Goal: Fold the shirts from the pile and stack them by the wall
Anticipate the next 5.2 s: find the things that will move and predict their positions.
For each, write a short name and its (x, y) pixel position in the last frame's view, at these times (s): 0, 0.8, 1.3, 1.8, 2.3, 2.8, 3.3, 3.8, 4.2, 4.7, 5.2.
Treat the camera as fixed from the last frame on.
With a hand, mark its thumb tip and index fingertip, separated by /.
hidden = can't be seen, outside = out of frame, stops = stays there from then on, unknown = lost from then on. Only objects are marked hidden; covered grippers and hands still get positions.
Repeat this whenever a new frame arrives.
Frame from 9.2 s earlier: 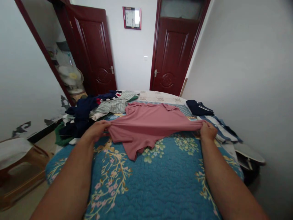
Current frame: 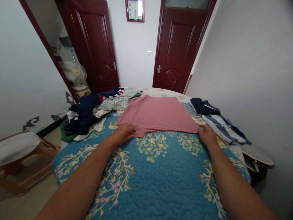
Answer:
pink shirt: (157, 114) (157, 113) (158, 112) (159, 119) (159, 128) (154, 127) (153, 126) (155, 126) (153, 127) stops
left hand: (134, 134)/(135, 133) (128, 128)/(132, 123) (128, 118)/(128, 118) (124, 129)/(123, 131) (116, 129)/(114, 132) (118, 126)/(115, 128) (121, 121)/(121, 118) unknown
right hand: (199, 127)/(199, 126) (199, 131)/(196, 127) (202, 126)/(198, 125) (210, 136)/(205, 133) (218, 161)/(209, 154) (189, 135)/(187, 128) (184, 136)/(185, 130) (187, 133)/(193, 131) (159, 124)/(160, 118) (174, 119)/(176, 116) (178, 118)/(181, 115)

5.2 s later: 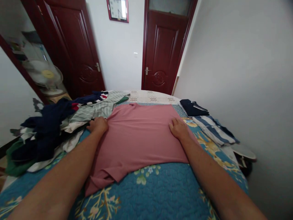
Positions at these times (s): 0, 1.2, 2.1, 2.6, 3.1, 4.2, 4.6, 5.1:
left hand: (106, 120)/(104, 121) (135, 139)/(134, 129) (133, 156)/(131, 138) (133, 161)/(131, 137) (133, 161)/(132, 138) (133, 160)/(132, 137) (133, 159)/(132, 137) (133, 156)/(132, 137)
right hand: (170, 123)/(172, 120) (168, 127)/(170, 122) (146, 140)/(144, 131) (145, 129)/(144, 123) (136, 119)/(138, 115) (158, 117)/(160, 114) (161, 118)/(162, 115) (170, 133)/(171, 127)

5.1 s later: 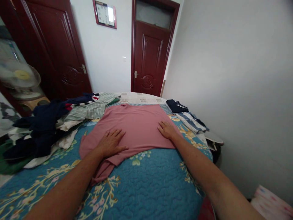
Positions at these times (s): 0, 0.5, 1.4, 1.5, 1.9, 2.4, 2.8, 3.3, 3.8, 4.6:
pink shirt: (134, 128) (136, 130) (138, 129) (137, 128) (141, 129) stops
left hand: (127, 148)/(125, 133) (119, 162)/(119, 144) (92, 154)/(93, 153) unknown
right hand: (158, 127)/(159, 123) (171, 135)/(170, 130) (181, 142)/(179, 142) (181, 142)/(179, 141) (181, 141)/(181, 142) (182, 141)/(181, 140) (182, 140)/(182, 141) (182, 141)/(181, 141) (184, 142)/(181, 139) (184, 142)/(183, 142)

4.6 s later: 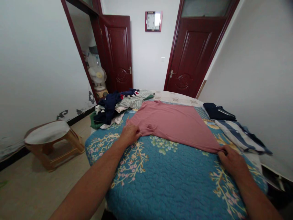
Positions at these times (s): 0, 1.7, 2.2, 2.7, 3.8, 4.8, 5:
pink shirt: (172, 124) (171, 119) stops
left hand: (140, 132)/(139, 132) (143, 121)/(145, 115) (142, 113)/(140, 111) (136, 120)/(138, 116) (136, 121)/(135, 118) (145, 117)/(146, 117) (146, 120)/(147, 120)
right hand: (219, 151)/(219, 151) (214, 126)/(211, 125) (203, 122)/(201, 120) (203, 125)/(203, 121) (208, 128)/(208, 126) (194, 126)/(192, 125) (191, 127)/(189, 126)

